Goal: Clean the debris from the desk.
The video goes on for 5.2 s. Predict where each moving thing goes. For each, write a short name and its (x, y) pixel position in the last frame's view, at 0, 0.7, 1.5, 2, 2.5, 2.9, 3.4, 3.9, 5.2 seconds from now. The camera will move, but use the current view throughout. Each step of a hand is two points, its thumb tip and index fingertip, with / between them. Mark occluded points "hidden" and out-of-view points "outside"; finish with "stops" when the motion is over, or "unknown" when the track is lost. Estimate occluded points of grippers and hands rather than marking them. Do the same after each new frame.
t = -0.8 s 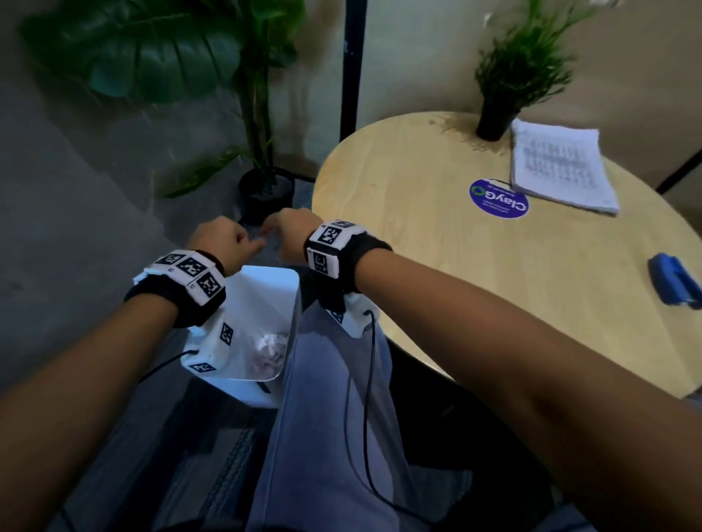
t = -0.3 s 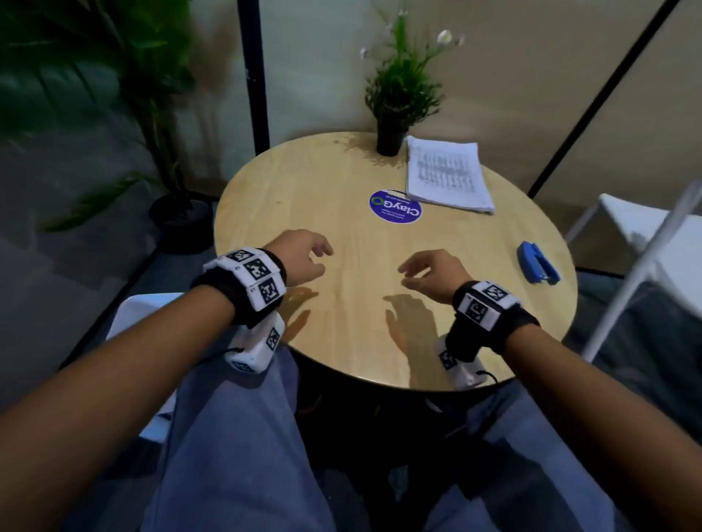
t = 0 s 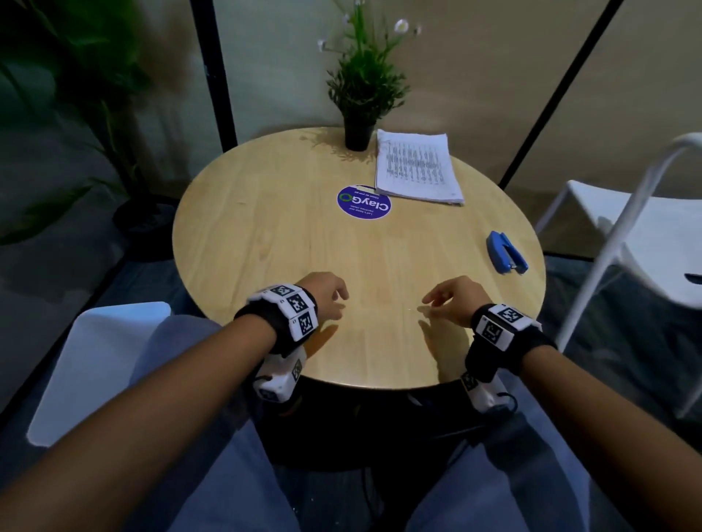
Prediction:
left hand: (342, 313)/(346, 297) (373, 321)/(370, 313) (389, 302)/(396, 295) (395, 309)/(397, 307) (396, 307)/(398, 307) (390, 304)/(392, 306) (399, 310)/(398, 312) (392, 301)/(387, 305) (278, 230)/(275, 238)
right hand: (423, 312)/(425, 305) (401, 314)/(416, 309) (402, 314)/(417, 308) (417, 320)/(425, 312) (413, 316)/(423, 312) (413, 315)/(424, 313) (413, 316)/(424, 313) (418, 322)/(427, 320) (365, 298)/(367, 301)

